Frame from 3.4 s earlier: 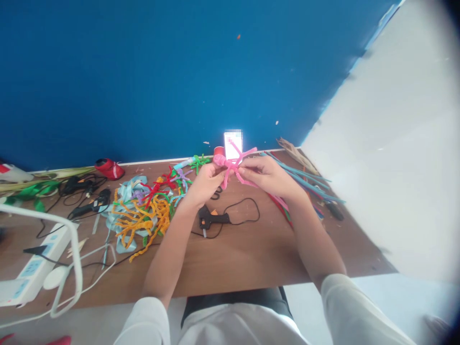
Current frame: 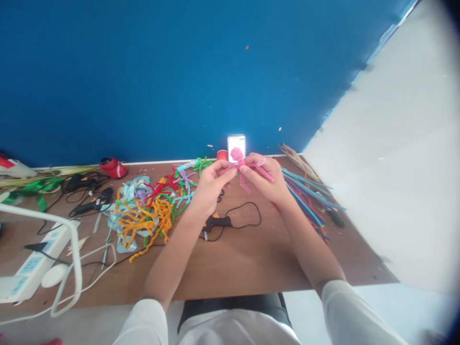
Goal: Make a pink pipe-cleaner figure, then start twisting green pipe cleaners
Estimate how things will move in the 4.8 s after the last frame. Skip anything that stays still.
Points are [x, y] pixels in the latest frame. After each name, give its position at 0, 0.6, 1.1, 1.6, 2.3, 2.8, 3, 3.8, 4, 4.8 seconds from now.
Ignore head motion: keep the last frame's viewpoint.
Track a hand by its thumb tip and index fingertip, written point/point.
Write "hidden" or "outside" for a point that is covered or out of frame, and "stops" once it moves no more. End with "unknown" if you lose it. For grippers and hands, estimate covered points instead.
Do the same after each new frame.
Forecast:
left hand: [238, 169]/[236, 170] [234, 176]/[240, 177] [235, 165]/[237, 168] [234, 171]/[231, 170] [229, 162]/[228, 166] [228, 164]/[230, 170] [230, 165]/[230, 176] [237, 172]/[239, 172] [235, 169]/[236, 178] [233, 172]/[222, 173]

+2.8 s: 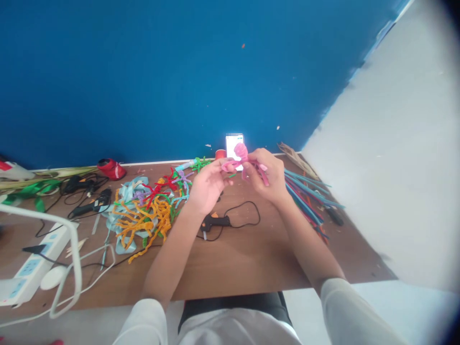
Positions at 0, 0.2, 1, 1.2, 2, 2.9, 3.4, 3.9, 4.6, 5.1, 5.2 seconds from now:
pink pipe-cleaner figure: [244, 161] [243, 162] [243, 162] [237, 168] [240, 162] [238, 164] [241, 162] [232, 173] [241, 163] [232, 173] [234, 169]
left hand: [226, 164]/[229, 170] [229, 165]/[228, 175] [235, 171]/[237, 172] [234, 168]/[235, 178] [231, 171]/[221, 173] [221, 156]/[228, 168] [231, 169]/[229, 172] [221, 177]/[223, 188] [233, 170]/[232, 168] [223, 174]/[226, 176] [224, 173]/[227, 174]
right hand: [246, 164]/[246, 167] [245, 166]/[245, 169] [246, 170]/[244, 170] [241, 175]/[240, 174] [239, 169]/[239, 171] [239, 171]/[238, 172] [239, 166]/[240, 172] [232, 176]/[236, 183] [240, 166]/[242, 172] [233, 172]/[235, 181] [235, 171]/[235, 179]

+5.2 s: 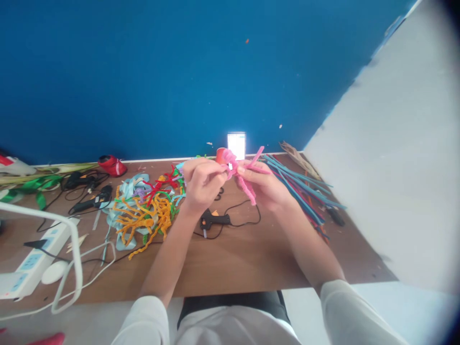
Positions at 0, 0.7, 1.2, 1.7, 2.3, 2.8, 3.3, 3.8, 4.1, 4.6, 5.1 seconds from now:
pink pipe-cleaner figure: [235, 168] [238, 163] [239, 161] [233, 166] [242, 160] [242, 159] [239, 161] [245, 159] [233, 166] [232, 168] [229, 170]
left hand: [224, 172]/[227, 173] [226, 168]/[226, 170] [224, 161]/[226, 161] [224, 167]/[225, 178] [229, 165]/[231, 167] [211, 159]/[217, 167] [228, 167]/[229, 167] [212, 155]/[215, 166] [231, 164]/[231, 174] [222, 174]/[232, 171] [229, 162]/[225, 179]
right hand: [236, 169]/[236, 177] [237, 164]/[239, 173] [239, 162]/[241, 171] [233, 168]/[234, 176] [242, 162]/[241, 169] [241, 159]/[246, 169] [239, 163]/[238, 170] [243, 159]/[244, 167] [233, 173]/[233, 175] [234, 169]/[235, 177] [233, 175]/[230, 174]

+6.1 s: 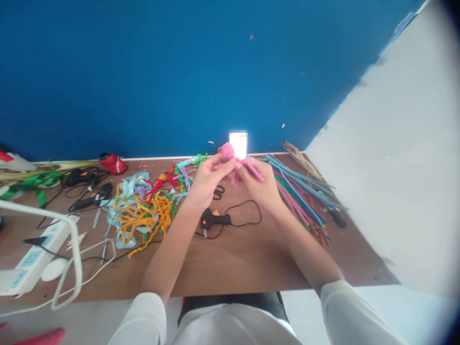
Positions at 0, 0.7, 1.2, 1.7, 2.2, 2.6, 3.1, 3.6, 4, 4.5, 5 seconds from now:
pink pipe-cleaner figure: [234, 161] [240, 169] [228, 164] [228, 159] [234, 168] [228, 164] [230, 164] [227, 162] [227, 162] [226, 165] [232, 164]
left hand: [238, 162]/[237, 162] [241, 170]/[240, 169] [239, 168]/[234, 173] [232, 162]/[232, 161] [240, 171]/[232, 178] [237, 165]/[228, 175] [237, 162]/[236, 167] [238, 165]/[230, 175] [235, 161]/[235, 168] [233, 167]/[230, 174] [235, 163]/[238, 165]
right hand: [233, 164]/[233, 175] [243, 170]/[246, 178] [244, 171]/[246, 182] [249, 150]/[239, 172] [241, 169]/[242, 173] [242, 171]/[239, 176] [242, 160]/[243, 177] [243, 172]/[246, 181] [246, 154]/[246, 160] [240, 171]/[243, 181] [244, 156]/[239, 173]

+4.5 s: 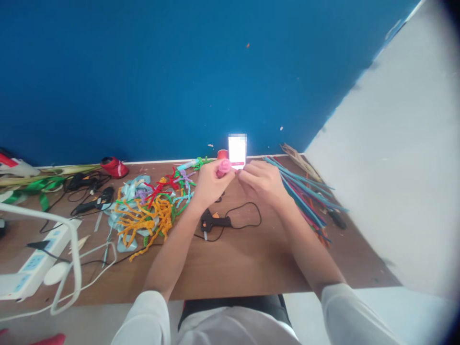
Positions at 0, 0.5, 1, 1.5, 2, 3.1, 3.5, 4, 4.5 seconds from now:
left hand: [232, 170]/[230, 177] [235, 166]/[237, 168] [236, 171]/[234, 177] [232, 164]/[233, 166] [233, 170]/[229, 173] [236, 167]/[236, 172] [236, 170]/[229, 180] [235, 165]/[235, 169] [235, 172]/[237, 172]
right hand: [240, 174]/[242, 183] [243, 160]/[239, 176] [239, 172]/[243, 181] [242, 158]/[239, 173] [234, 169]/[234, 169] [237, 166]/[236, 169] [241, 174]/[239, 179] [248, 154]/[240, 172] [239, 170]/[239, 168]

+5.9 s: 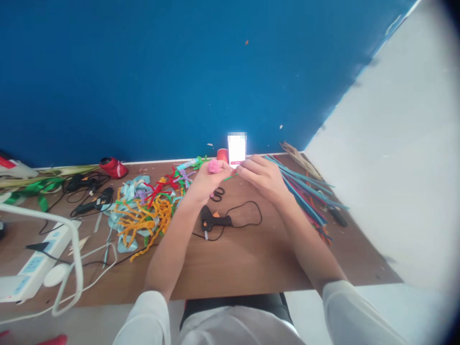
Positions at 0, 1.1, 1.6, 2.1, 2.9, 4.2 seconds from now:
pink pipe-cleaner figure: [218, 168] [221, 172] [218, 168] [220, 170] [221, 177] [215, 169]

